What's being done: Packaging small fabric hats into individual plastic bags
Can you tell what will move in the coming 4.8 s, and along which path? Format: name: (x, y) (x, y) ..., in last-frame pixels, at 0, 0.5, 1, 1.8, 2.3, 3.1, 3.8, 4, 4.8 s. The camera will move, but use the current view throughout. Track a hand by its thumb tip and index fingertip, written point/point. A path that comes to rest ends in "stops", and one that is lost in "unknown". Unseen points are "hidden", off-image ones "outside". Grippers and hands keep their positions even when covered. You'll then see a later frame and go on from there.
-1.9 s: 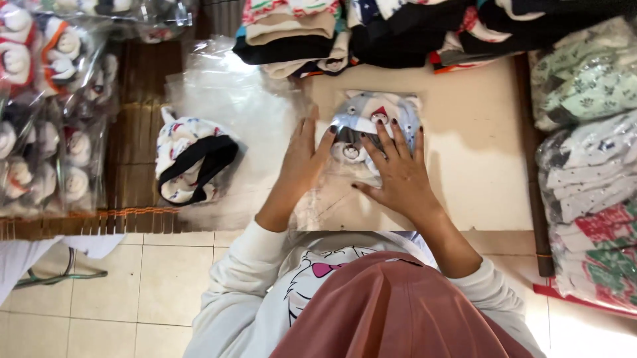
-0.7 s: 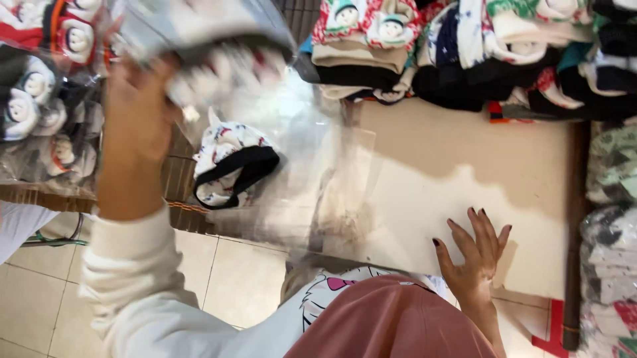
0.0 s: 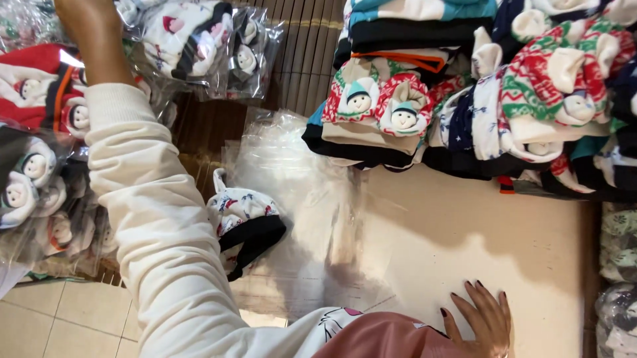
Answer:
red and green hat with pom-poms: (557, 87) (557, 87) (557, 87) (557, 87) (557, 87) (557, 87) (557, 87) (533, 85) (476, 203)
clear plastic bag: hidden hidden hidden (313, 223) (434, 276) (399, 271) stops
left hand: outside (142, 17)/(116, 18) (241, 114)/(248, 86) (322, 247)/(321, 227) (395, 296)/(397, 258) (394, 293)/(399, 262) (398, 290)/(401, 254) stops
right hand: (447, 319)/(453, 304) (445, 316)/(451, 303) (446, 310)/(452, 298) (437, 293)/(444, 286) (444, 293)/(456, 260) (487, 270)/(517, 242) (489, 123)/(542, 62) (510, 104)/(532, 65) unknown

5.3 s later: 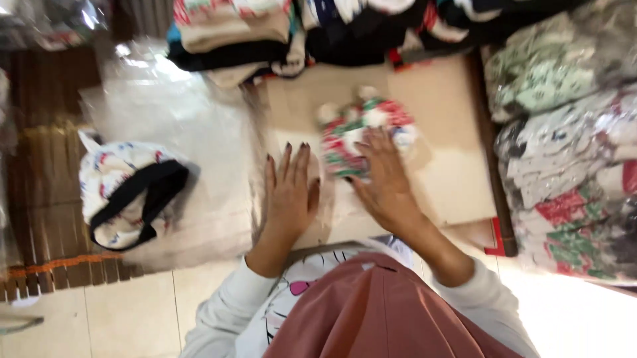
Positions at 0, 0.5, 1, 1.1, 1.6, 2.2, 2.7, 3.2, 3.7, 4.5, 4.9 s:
red and green hat with pom-poms: (366, 137) (353, 152) (353, 150) (356, 148) (363, 130) (365, 132) (377, 131) (366, 134) (377, 126) (371, 130) (360, 137)
red and green baby bootie: (383, 124) (371, 145) (419, 131) (438, 136) (422, 176) (387, 159) (399, 162) (416, 166) stops
red and green baby bootie: (343, 149) (335, 165) (331, 157) (331, 151) (337, 144) (347, 142) (350, 152) (435, 134) (372, 166) (353, 177) (344, 182)
left hand: (320, 184)/(309, 149) (346, 216)/(342, 182) (341, 201)/(346, 169) (344, 196)/(350, 162) (348, 153)/(345, 135) (356, 163)/(353, 143) (352, 181)/(341, 127) (354, 171)/(353, 144) (364, 148)/(357, 144) (352, 166)/(348, 159) (319, 179)/(328, 161)
right hand: (353, 173)/(360, 145) (376, 181)/(369, 154) (444, 143)/(439, 140) (462, 147)/(454, 140) (405, 182)/(419, 184) (375, 172)/(371, 168) (347, 179)/(348, 149) (433, 151)/(437, 151) (356, 179)/(375, 156) (338, 193)/(344, 181) (397, 156)/(410, 146)

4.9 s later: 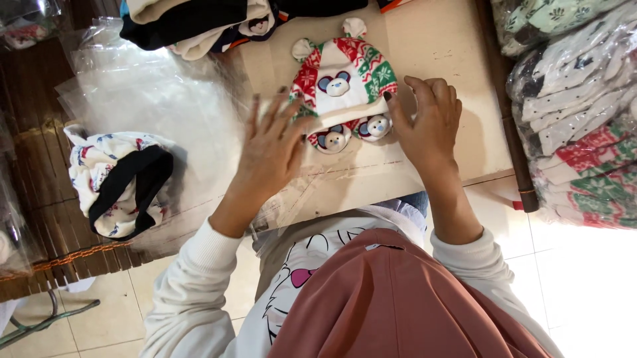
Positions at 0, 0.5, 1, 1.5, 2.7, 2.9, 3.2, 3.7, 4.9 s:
red and green hat with pom-poms: (343, 82) (350, 87) (390, 91) (389, 85) (395, 69) (455, 59) (455, 82) (449, 89) (369, 224)
red and green baby bootie: (373, 126) (379, 132) (419, 137) (414, 135) hidden hidden hidden hidden hidden
red and green baby bootie: (331, 138) (340, 141) (380, 147) (377, 145) hidden hidden hidden hidden hidden
clear plastic bag: (318, 124) (318, 124) (329, 130) (331, 116) (331, 116) (331, 116) (337, 112) (337, 113) (353, 108)
left hand: (303, 139)/(309, 116) (250, 172)/(224, 127) (347, 197)/(341, 156) (343, 143)/(366, 114) (376, 182)/(368, 135) (365, 185)/(357, 146) (337, 165)/(341, 149) (338, 167)/(341, 140) (354, 141)/(314, 99)
right hand: (391, 99)/(406, 84) (386, 106)/(404, 78) (430, 109)/(439, 76) (426, 106)/(436, 68) (404, 114)/(423, 95) (454, 113)/(489, 86) (458, 128)/(488, 105) (453, 134)/(480, 110) (424, 236)/(411, 206)

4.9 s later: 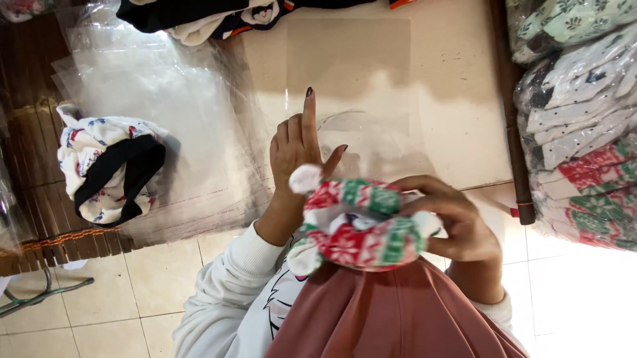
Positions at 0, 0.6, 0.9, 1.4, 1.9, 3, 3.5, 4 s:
red and green hat with pom-poms: (360, 225) (399, 139) (371, 136) (373, 111) (356, 123) (353, 129) (357, 130) (362, 120)
red and green baby bootie: hidden hidden hidden hidden (387, 163) (381, 172) (384, 178) hidden
clear plastic bag: (348, 104) (350, 97) (352, 89) (321, 98) (320, 97) (348, 104) (358, 107) (369, 103)
left hand: (349, 138)/(308, 93) (335, 150)/(318, 105) (339, 144)/(344, 113) (365, 175)/(377, 145) (325, 166)/(337, 136) (326, 183)/(313, 166) (322, 179)/(316, 161) (322, 162)/(319, 145)
right hand: (416, 238)/(404, 207) (415, 171)/(429, 144) (386, 170)/(399, 145) (379, 159)/(397, 134) (393, 177)/(419, 149) (396, 159)/(407, 149) (391, 169)/(404, 144) (379, 176)/(405, 142)

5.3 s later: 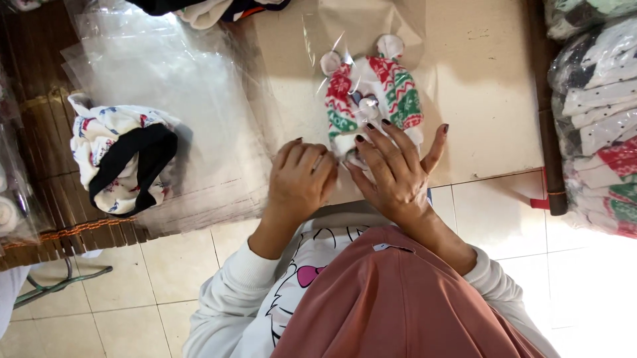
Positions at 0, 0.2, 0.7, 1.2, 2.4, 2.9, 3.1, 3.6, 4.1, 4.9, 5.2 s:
red and green hat with pom-poms: (371, 104) (375, 100) (368, 104) (375, 66) (361, 69) (369, 68) (369, 68) (376, 71) (366, 43) (366, 36) (371, 42)
red and green baby bootie: hidden hidden (394, 155) hidden hidden (387, 126) (387, 126) (396, 127) (389, 89) (388, 84) (392, 93)
red and green baby bootie: hidden hidden (355, 158) hidden (337, 122) (337, 117) (337, 117) (342, 119) (326, 73) (323, 66) (327, 73)
clear plastic bag: (370, 87) (369, 90) (364, 86) (375, 60) (366, 104) (373, 103) (371, 104) (374, 100) (365, 76) (364, 67) (367, 73)
left hand: (340, 161)/(333, 155) (343, 173)/(339, 168) (334, 170)/(334, 148) (278, 60)/(290, 36) (354, 127)/(347, 68) (316, 149)/(312, 137) (319, 154)/(321, 145) (315, 147)/(318, 144) (287, 97)/(289, 90) (289, 98)/(286, 80) (283, 109)/(288, 84)
right hand: (349, 156)/(357, 138) (355, 156)/(360, 141) (411, 155)/(421, 132) (459, 4)/outside (360, 117)/(374, 60) (455, 114)/(460, 103) (446, 134)/(440, 131) (453, 132)/(447, 125) (458, 90)/(456, 90) (454, 90)/(452, 86) (461, 98)/(452, 96)

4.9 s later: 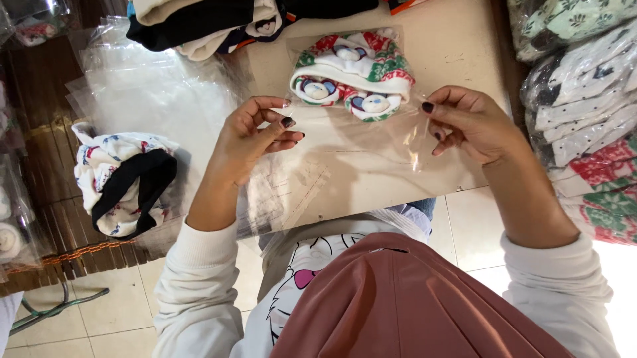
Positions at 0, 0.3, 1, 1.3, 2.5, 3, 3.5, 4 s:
red and green hat with pom-poms: (352, 65) (356, 70) (366, 96) (362, 95) (362, 95) (362, 95) (362, 95) (352, 114)
red and green baby bootie: (373, 104) (376, 111) (383, 145) (376, 142) (376, 142) (376, 142) (376, 142) (362, 165)
red and green baby bootie: (317, 91) (319, 97) (335, 135) (334, 137) (334, 137) (334, 137) (334, 137) (330, 153)
clear plastic bag: (352, 92) (355, 96) (365, 106) (360, 107) (360, 107) (360, 107) (360, 107) (356, 123)
left hand: (286, 119)/(284, 103) (281, 129)/(285, 107) (309, 175)/(311, 153) (307, 153)/(305, 124) (354, 141)/(341, 98) (353, 138)/(341, 98) (311, 129)/(291, 92) (312, 134)/(324, 136)
right hand: (434, 110)/(432, 106) (440, 117)/(432, 115) (419, 144)/(434, 129) (428, 139)/(438, 110) (361, 140)/(369, 101) (360, 139)/(369, 101) (351, 166)/(361, 106) (354, 167)/(357, 128)

